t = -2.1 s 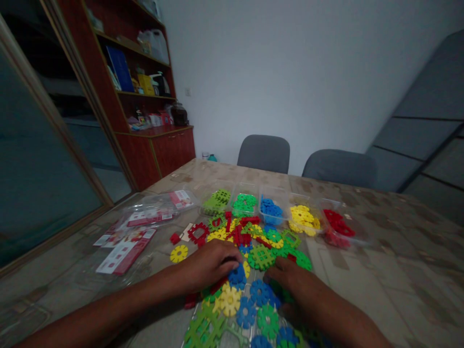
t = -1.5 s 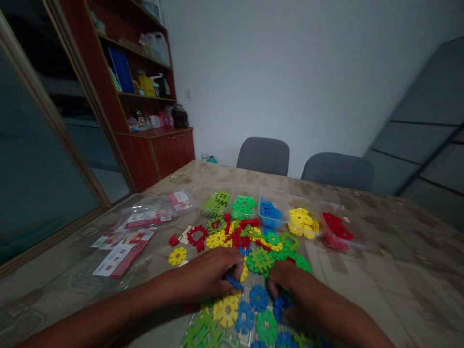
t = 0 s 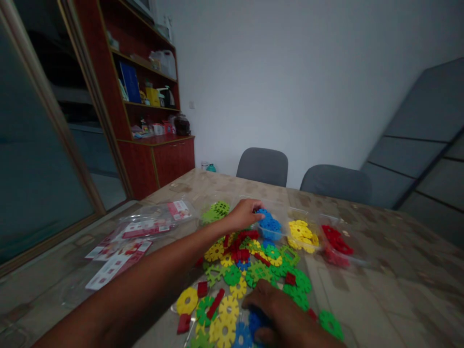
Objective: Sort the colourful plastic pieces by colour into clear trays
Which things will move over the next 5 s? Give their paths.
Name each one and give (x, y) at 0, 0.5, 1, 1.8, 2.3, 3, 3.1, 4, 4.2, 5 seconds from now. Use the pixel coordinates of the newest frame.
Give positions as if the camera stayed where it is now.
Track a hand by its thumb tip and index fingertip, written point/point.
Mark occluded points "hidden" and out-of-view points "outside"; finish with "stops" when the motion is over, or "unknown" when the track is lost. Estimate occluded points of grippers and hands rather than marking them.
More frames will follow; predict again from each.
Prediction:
stack of blue plastic gears: (257, 322) (270, 323) (275, 283) hidden hidden hidden hidden hidden hidden hidden
bunch of red plastic pieces: hidden hidden (238, 251) (234, 249) (234, 271) (228, 270) (225, 273) (217, 275) (219, 266) (331, 229)
red plastic stick: hidden hidden hidden hidden (248, 246) (259, 254) (265, 256) (263, 273) (266, 268) hidden
left hand: (262, 217)/(265, 216) (245, 217)/(252, 211) (191, 247)/(197, 238) (220, 254)/(230, 239) (234, 282)/(242, 259) (221, 274)/(233, 265) (219, 273)/(228, 269) (215, 289)/(227, 271) (218, 276)/(229, 259) (337, 236)/(336, 225)
right hand: (265, 344)/(244, 316) outside/(263, 319) (275, 289)/(273, 283) (251, 255)/(237, 240) (259, 258)/(243, 243) (259, 259)/(260, 260) (265, 265)/(264, 265) (270, 276)/(269, 279) (273, 270)/(272, 274) (363, 227)/(355, 226)

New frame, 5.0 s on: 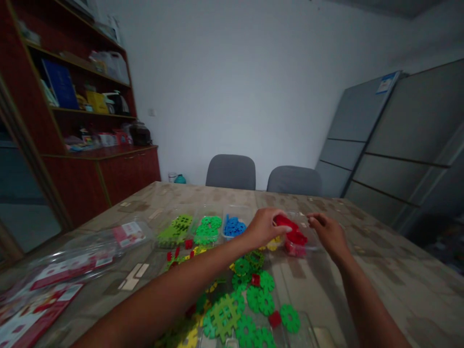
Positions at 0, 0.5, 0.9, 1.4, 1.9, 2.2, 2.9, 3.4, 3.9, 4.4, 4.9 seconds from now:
small red plastic block: (256, 280) (256, 280) (256, 280) (256, 280) (256, 280) (256, 280) (244, 314) (240, 307) (236, 301) hidden hidden
small red plastic piece: hidden hidden hidden hidden hidden hidden (158, 292) (145, 297) (131, 303) (137, 311) hidden
left hand: (290, 231)/(289, 221) (254, 249)/(260, 246) (150, 296)/(168, 276) (159, 290)/(175, 262) (168, 294)/(183, 268) (170, 297)/(184, 270) (154, 313)/(173, 289) (147, 327)/(149, 333) (124, 324)/(142, 307) (133, 333)/(142, 322) (135, 334)/(146, 326)
right hand: (310, 219)/(306, 219) (298, 230)/(293, 228) (270, 294)/(259, 277) (258, 279)/(249, 265) (255, 271)/(250, 266) (259, 280)/(253, 275) (252, 324)/(245, 312) (249, 310)/(244, 318) (246, 305)/(243, 315) (239, 301)/(237, 315) (216, 306)/(202, 294)

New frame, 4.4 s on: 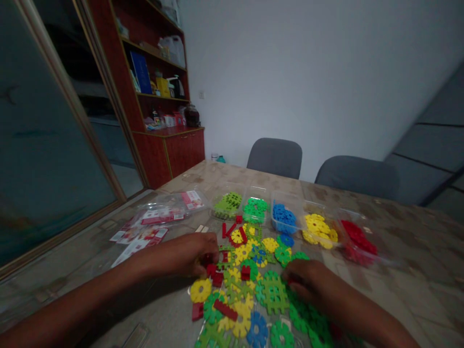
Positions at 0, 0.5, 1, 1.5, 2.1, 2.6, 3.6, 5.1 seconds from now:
red plastic stick: (244, 235) (244, 235) (244, 235) (244, 235) (243, 245) (266, 262) (294, 297) hidden
left hand: (204, 275)/(211, 270) (206, 277)/(214, 274) (222, 251)/(222, 257) (219, 238)/(219, 239) (219, 258)/(225, 254) (218, 238)/(229, 231) (210, 283)/(220, 278) (343, 237)/(345, 233)
right hand: (293, 285)/(291, 296) (271, 281)/(256, 266) (245, 281)/(243, 288) (254, 246)/(249, 247) (252, 246)/(249, 249) (272, 268)/(278, 278) (308, 304)/(301, 300) (388, 239)/(376, 237)

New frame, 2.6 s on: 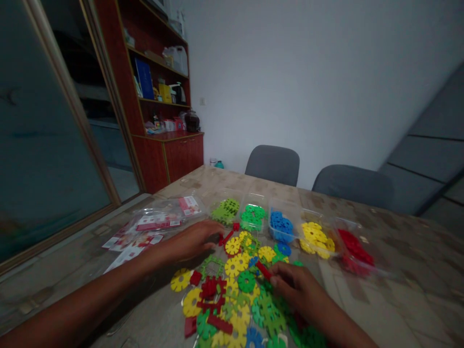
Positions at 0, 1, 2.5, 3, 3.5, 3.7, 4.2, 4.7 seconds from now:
red plastic stick: (264, 272) (292, 310) hidden hidden hidden hidden hidden hidden
lime green lattice piece: (273, 311) (273, 311) (273, 311) (273, 311) (273, 311) (273, 311) (264, 318) (259, 314)
left hand: (216, 246)/(226, 238) (206, 294)/(217, 289) (341, 246)/(343, 243) (303, 240)/(307, 237) (240, 289)/(245, 285) (245, 284)/(246, 287) outside/(270, 318) (259, 332)/(265, 316)
right hand: (270, 278)/(276, 290) (307, 317)/(299, 313) (385, 249)/(373, 248) (371, 262)/(363, 266) (293, 292)/(282, 269) (315, 289)/(306, 276) (329, 295)/(316, 283) (318, 317)/(311, 297)

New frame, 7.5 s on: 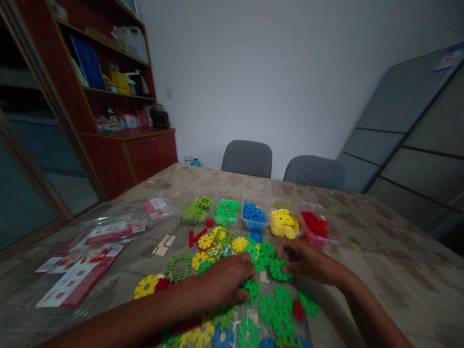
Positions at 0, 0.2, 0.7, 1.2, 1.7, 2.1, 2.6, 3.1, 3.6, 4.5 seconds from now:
bunch of green plastic gears: (250, 289) (252, 292) (252, 290) (256, 285) (256, 281) (253, 250) (226, 205) hidden hidden hidden
left hand: (245, 303)/(253, 287) (247, 311)/(258, 293) (246, 309)/(257, 287) (251, 290)/(255, 283) (246, 288)/(248, 281) (224, 227)/(225, 226) (211, 241)/(214, 238) (203, 281)/(219, 254) (209, 270)/(225, 257) (200, 278)/(214, 268)
right hand: (289, 272)/(285, 263) (293, 268)/(284, 258) (290, 277)/(286, 265) (286, 278)/(285, 267) (258, 288)/(260, 280) (256, 249)/(259, 245) (249, 221)/(248, 219) outside/(268, 326) (256, 344)/(249, 317) outside/(262, 325)

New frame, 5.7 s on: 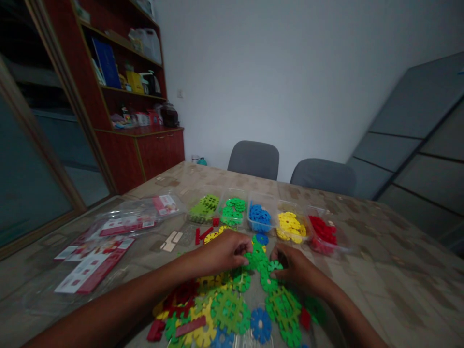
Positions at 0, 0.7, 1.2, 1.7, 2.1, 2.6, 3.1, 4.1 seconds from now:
bunch of green plastic gears: (261, 261) (262, 261) (267, 262) (262, 262) (259, 229) (229, 205) hidden hidden
lime green square frame: (185, 265) (185, 265) (185, 265) (185, 265) (185, 265) (185, 265) (185, 265) (187, 251)
left hand: (246, 266)/(246, 260) (253, 256)/(255, 250) (256, 264)/(256, 254) (254, 265)/(258, 262) (207, 242)/(212, 242) (178, 265)/(189, 254) (180, 263)/(187, 259) (183, 241)/(183, 240)
right hand: (278, 276)/(275, 263) (289, 283)/(280, 269) (286, 278)/(280, 274) (266, 271)/(264, 260) (262, 232)/(264, 227) (248, 238)/(245, 239) (243, 274)/(238, 265) (247, 338)/(229, 284)

